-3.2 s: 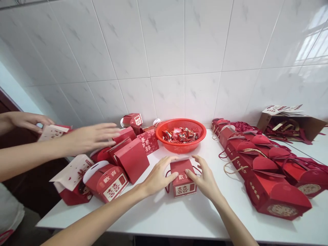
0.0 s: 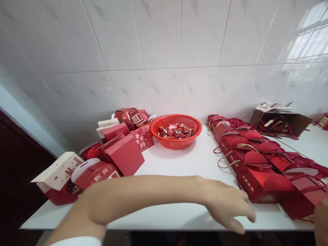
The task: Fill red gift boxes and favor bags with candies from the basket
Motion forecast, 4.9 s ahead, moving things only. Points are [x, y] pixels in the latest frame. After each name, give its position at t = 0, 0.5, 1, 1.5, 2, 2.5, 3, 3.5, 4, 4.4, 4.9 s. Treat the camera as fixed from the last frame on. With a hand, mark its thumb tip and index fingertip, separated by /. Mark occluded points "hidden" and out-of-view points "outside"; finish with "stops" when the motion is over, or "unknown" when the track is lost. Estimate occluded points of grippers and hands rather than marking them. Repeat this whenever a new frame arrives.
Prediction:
red gift box with cream label: [97, 177] [98, 182] [109, 203] [179, 164] [179, 160] [174, 165] [173, 164] [176, 159] stops
white and red wrapped candy: hidden hidden hidden hidden hidden hidden hidden hidden hidden [176, 132] [188, 131]
left hand: [243, 230]/[249, 222] [99, 159]/[85, 166] [103, 184]/[93, 187] [174, 169]/[174, 172] [178, 175]/[177, 179] [180, 182]/[172, 180] [167, 169]/[170, 164] [175, 141]/[179, 138] [177, 134]/[181, 127] [176, 135]/[174, 132] [184, 132]/[187, 118]

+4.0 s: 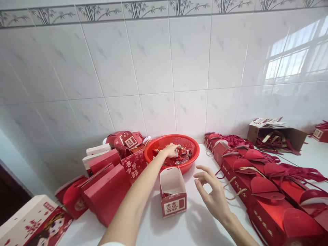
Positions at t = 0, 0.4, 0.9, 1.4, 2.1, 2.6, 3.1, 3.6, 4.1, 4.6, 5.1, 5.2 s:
red gift box with cream label: [173, 195] [173, 195] [173, 195] [173, 197] [174, 197] [173, 196] [172, 197] [172, 198] [173, 202] [178, 203] [186, 194] [196, 189]
white and red wrapped candy: hidden [174, 155] [185, 158] [168, 176] hidden hidden [172, 190] hidden hidden hidden hidden hidden
left hand: [175, 158]/[179, 149] [174, 159]/[171, 156] [181, 160]/[184, 142] [170, 177]/[175, 167] [169, 190]/[166, 201] [163, 191]/[168, 196] [168, 186]/[169, 194] [163, 191]/[177, 181] [172, 182]/[173, 187] [177, 189]/[179, 186] [180, 177]/[182, 172] [179, 173]/[183, 173]
right hand: [197, 179]/[194, 181] [197, 179]/[193, 181] [191, 185]/[190, 164] [183, 193]/[178, 191] [183, 194]/[179, 193] [184, 195]/[180, 197] [184, 196]/[181, 197] [180, 202]/[178, 197] [182, 193]/[180, 191] [174, 203]/[178, 188] [184, 196]/[186, 177] [194, 193]/[196, 170]

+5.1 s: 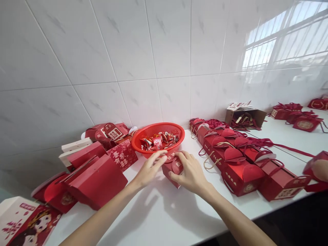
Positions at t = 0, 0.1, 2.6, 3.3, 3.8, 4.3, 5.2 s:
red gift box with cream label: [173, 169] [180, 163] [235, 133] stops
favor bag with cartoon couple: [25, 224] [25, 224] [115, 205] [161, 170] [160, 177] [161, 177] [161, 169]
left hand: [167, 157]/[169, 153] [165, 153]/[169, 154] [112, 186]/[119, 184] [165, 155]/[165, 148] [160, 153]/[146, 162] unknown
right hand: [171, 171]/[172, 157] [179, 167]/[180, 149] [169, 163]/[167, 163] [171, 159]/[167, 164] [171, 155]/[166, 168] [177, 153]/[173, 162] [176, 155]/[173, 160]

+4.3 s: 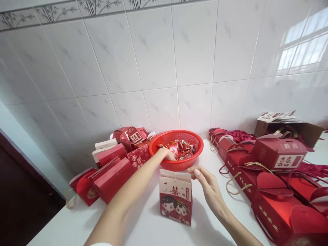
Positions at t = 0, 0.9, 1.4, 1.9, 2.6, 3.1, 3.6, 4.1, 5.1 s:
bunch of red wrapped candies: hidden hidden hidden hidden hidden [191, 153] [199, 161] [206, 157] [207, 160]
right hand: [195, 169]/[190, 178] [193, 170]/[190, 175] [193, 171]/[191, 179] [195, 168]/[191, 174] [198, 163]/[196, 170] [199, 160]/[196, 159] [198, 163]/[201, 162] [206, 160]/[210, 162] [204, 161]/[207, 159]

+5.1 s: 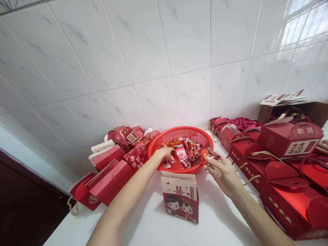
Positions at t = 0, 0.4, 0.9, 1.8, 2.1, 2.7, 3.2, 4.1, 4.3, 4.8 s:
left hand: [170, 163]/[175, 154] [173, 161]/[175, 157] [179, 160]/[182, 150] [203, 162]/[206, 144] [200, 153]/[199, 146] [202, 146]/[200, 146] [191, 138]/[194, 138] [187, 146]/[190, 143] [190, 149]/[187, 148] [190, 150]/[191, 147]
right hand: [207, 158]/[210, 154] [205, 159]/[208, 155] [208, 157]/[209, 153] [206, 157]/[206, 152] [206, 155]/[205, 150] [215, 149]/[216, 147] [212, 152]/[213, 151] stops

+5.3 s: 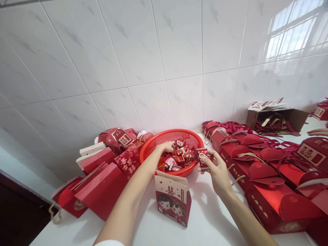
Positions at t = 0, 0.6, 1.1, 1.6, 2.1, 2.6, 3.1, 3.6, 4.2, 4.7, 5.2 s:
bunch of red wrapped candies: [203, 159] [203, 159] [205, 157] [206, 156] [202, 156] [195, 158] [204, 150] [206, 149] [205, 150] [202, 154] [199, 155]
orange-red wrapped candy: hidden hidden hidden hidden hidden hidden hidden hidden [177, 149] [165, 174] [168, 170]
left hand: [179, 146]/[178, 145] [172, 143]/[174, 137] [176, 143]/[179, 139] [184, 147]/[185, 141] [177, 153]/[180, 155] [176, 160]/[188, 162] [178, 155]/[186, 158] [179, 151]/[177, 149] [182, 153]/[180, 151] [162, 185]/[166, 171] [168, 174]/[172, 172]
right hand: [200, 155]/[203, 154] [200, 155]/[203, 155] [202, 154]/[205, 154] [205, 151]/[203, 152] [205, 154]/[201, 151] [198, 158]/[194, 155] [210, 150]/[209, 149] [212, 150]/[210, 149] [211, 150]/[211, 150] [208, 153]/[207, 153] [204, 155]/[204, 155]

